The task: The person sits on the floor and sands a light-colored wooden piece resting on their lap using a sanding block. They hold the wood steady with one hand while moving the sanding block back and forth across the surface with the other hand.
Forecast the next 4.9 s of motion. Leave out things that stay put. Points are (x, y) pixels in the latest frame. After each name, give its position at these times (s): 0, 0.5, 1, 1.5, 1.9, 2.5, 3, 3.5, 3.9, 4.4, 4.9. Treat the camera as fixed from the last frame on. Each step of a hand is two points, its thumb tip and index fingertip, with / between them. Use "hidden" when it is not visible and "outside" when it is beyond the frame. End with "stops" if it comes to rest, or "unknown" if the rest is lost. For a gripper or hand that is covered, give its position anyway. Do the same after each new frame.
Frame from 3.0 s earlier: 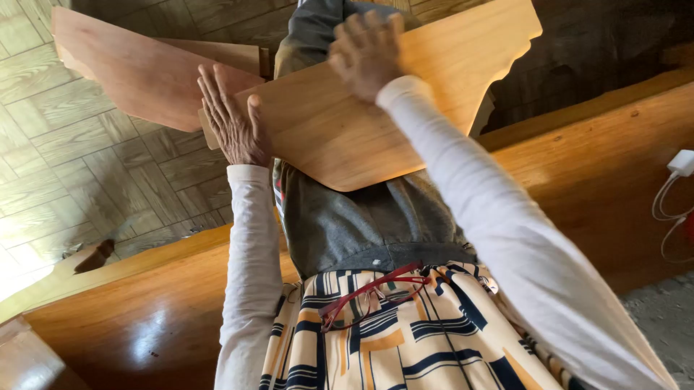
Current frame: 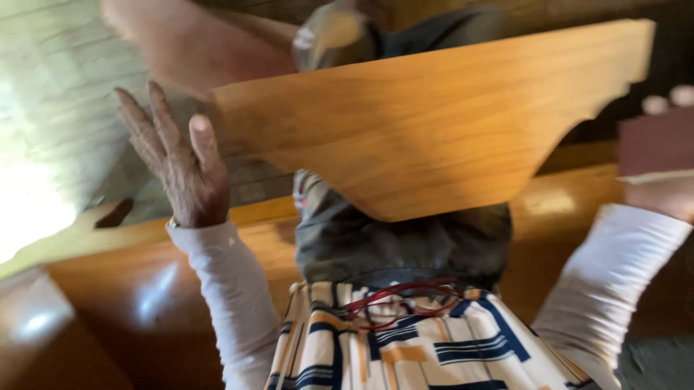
light-colored shaped wooden board: (428, 125) (436, 125) (432, 129) (441, 112) (424, 124) (418, 130) (422, 129) (425, 122) (426, 136) (416, 129) (418, 126)
folded reddish-brown sandpaper: (657, 143) (640, 160) (667, 170) (436, 149) (496, 121) hidden hidden hidden (408, 80) (548, 48) (343, 94)
left hand: (202, 121)/(152, 86) (373, 122)/(339, 79) (368, 129)/(334, 87) (371, 129)/(342, 88) (374, 130)/(343, 89) (371, 126)/(339, 85) (369, 127)/(341, 88) (389, 159)/(390, 134) (385, 156)/(391, 137) (390, 171)/(396, 158) (397, 191)/(398, 182)
right hand: outside outside/(663, 115) outside/(678, 133) (422, 168)/(431, 122) (485, 111)/(479, 94) (458, 92)/(495, 34) (524, 71)/(569, 21) (523, 36)/outside (394, 91)/(413, 46) (532, 47)/(552, 26) (333, 119)/(331, 70)

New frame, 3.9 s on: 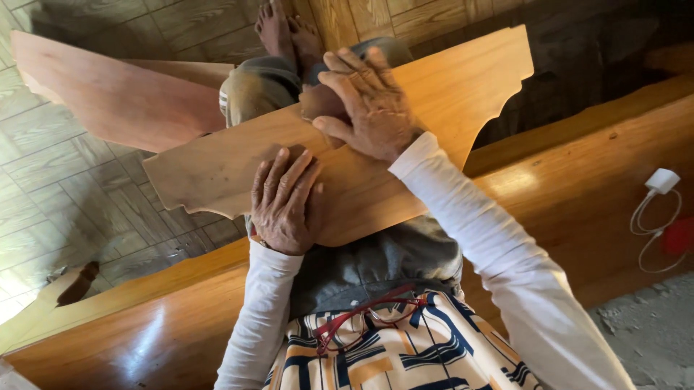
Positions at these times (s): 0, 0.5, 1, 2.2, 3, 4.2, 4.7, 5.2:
light-colored shaped wooden board: (352, 157) (338, 154) (338, 152) (354, 143) (369, 120) (349, 134) (351, 131) (355, 136)
folded reddish-brown sandpaper: (329, 105) (453, 54) (265, 131) (477, 47) hidden hidden hidden (476, 65)
left hand: (317, 183)/(319, 164) (322, 198)/(326, 185) (332, 216)/(333, 207) (285, 131)/(257, 97) (230, 128)/(190, 98) (172, 110)/(148, 99) (169, 113)/(149, 103) (148, 124)/(137, 102)
right hand: (317, 118)/(326, 73) (437, 56)/(453, 32) (261, 156)/(247, 111) (463, 54)/(480, 13) (289, 233)/(263, 201) (463, 61)/(475, 35) unknown

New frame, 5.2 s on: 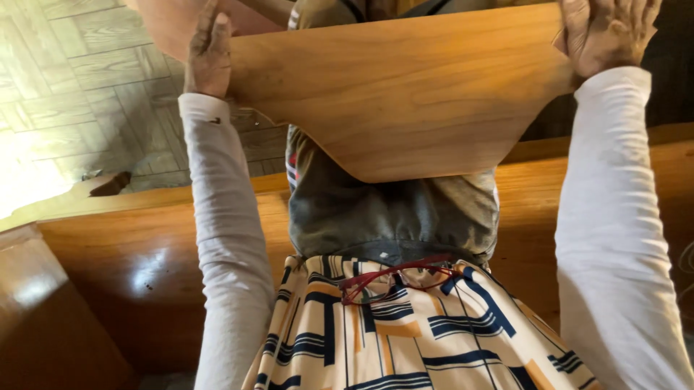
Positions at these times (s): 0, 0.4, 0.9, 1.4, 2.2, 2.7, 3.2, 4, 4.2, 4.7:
light-colored shaped wooden board: (418, 89) (423, 93) (435, 80) (437, 93) (411, 93) (411, 92) (417, 102) (419, 88) (424, 82) (439, 83)
folded reddish-brown sandpaper: (569, 38) (492, 44) hidden hidden hidden hidden hidden hidden (282, 70) hidden
left hand: (221, 20)/outside (167, 25)/outside (161, 45)/outside (152, 67)/(198, 3) (278, 52)/(238, 12) (249, 38)/(215, 13) (197, 22)/(199, 15) (129, 38)/outside (125, 43)/(185, 1) (147, 56)/(194, 16)
right hand: (552, 14)/outside (477, 30)/outside (305, 71)/(301, 9) (201, 111)/(168, 57) (414, 112)/(424, 51) unknown

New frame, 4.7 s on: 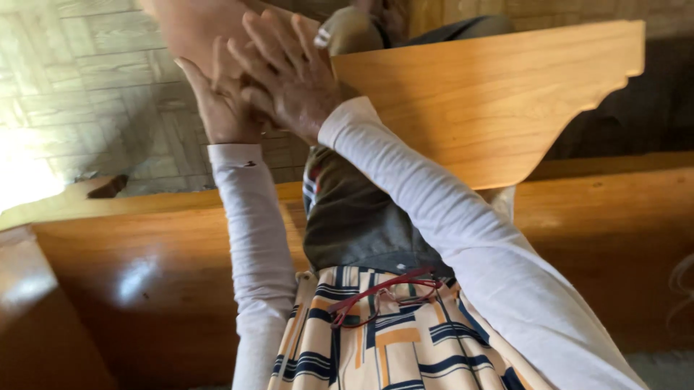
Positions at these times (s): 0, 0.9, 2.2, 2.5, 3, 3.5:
light-colored shaped wooden board: (450, 103) (417, 113) (415, 118) (426, 115) (449, 111) (454, 110)
folded reddish-brown sandpaper: hidden hidden hidden (448, 59) (348, 74) (240, 90)
left hand: (180, 64)/(223, 29) (262, 44)/(230, 22) (199, 38)/(223, 23) (177, 51)/(226, 26) (169, 70)/(219, 35) (174, 90)/(230, 35)
right hand: (240, 94)/(228, 41) (473, 101)/(501, 52) unknown

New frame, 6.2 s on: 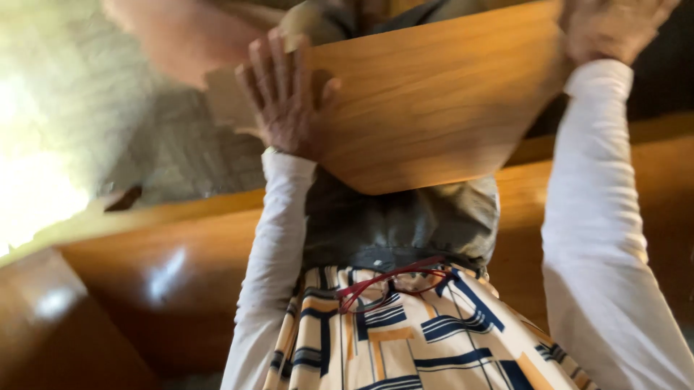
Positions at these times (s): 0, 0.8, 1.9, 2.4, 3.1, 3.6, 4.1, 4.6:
light-colored shaped wooden board: (412, 103) (411, 98) (438, 109) (447, 94) (444, 99) (440, 103) (434, 98) (426, 99)
folded reddish-brown sandpaper: hidden (392, 104) (615, 21) (570, 35) (562, 38) (541, 46) (530, 55) (589, 38)
left hand: (336, 83)/(300, 42) (341, 148)/(318, 114) (348, 86)/(322, 49) (433, 112)/(422, 68) (435, 114)/(423, 69) (431, 114)/(419, 69) (429, 112)/(417, 66) (407, 123)/(386, 73)
right hand: outside (389, 106)/(397, 53) (664, 6)/outside outside outside (545, 4)/outside (538, 19)/outside (644, 1)/outside

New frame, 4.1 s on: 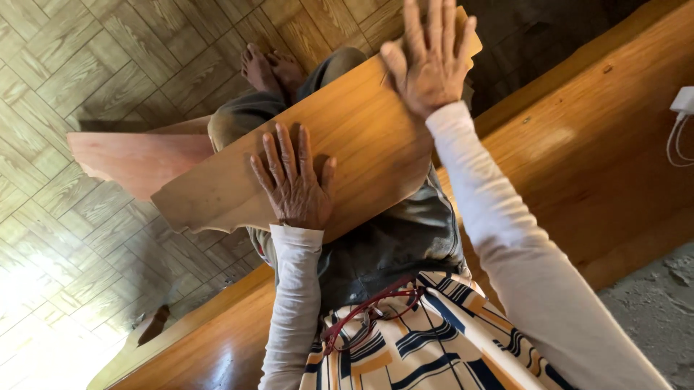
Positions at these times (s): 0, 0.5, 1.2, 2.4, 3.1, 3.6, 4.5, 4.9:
light-colored shaped wooden board: (331, 146) (324, 150) (328, 149) (320, 155) (319, 160) (327, 151) (320, 150) (322, 154)
folded reddish-brown sandpaper: (401, 70) (436, 40) (423, 24) (392, 52) (409, 25) (270, 125) (374, 128) hidden
left hand: (333, 158)/(302, 130) (319, 176)/(280, 146) (304, 181)/(268, 157) (292, 196)/(255, 172) (296, 202)/(256, 179) (297, 202)/(256, 178) (292, 199)/(253, 178) (289, 197)/(249, 176)
right hand: (387, 44)/outside outside (401, 45)/outside (367, 110)/(387, 57) (390, 60)/(401, 13) (267, 178)/(258, 125) (365, 152)/(373, 117) (410, 98)/(428, 46)

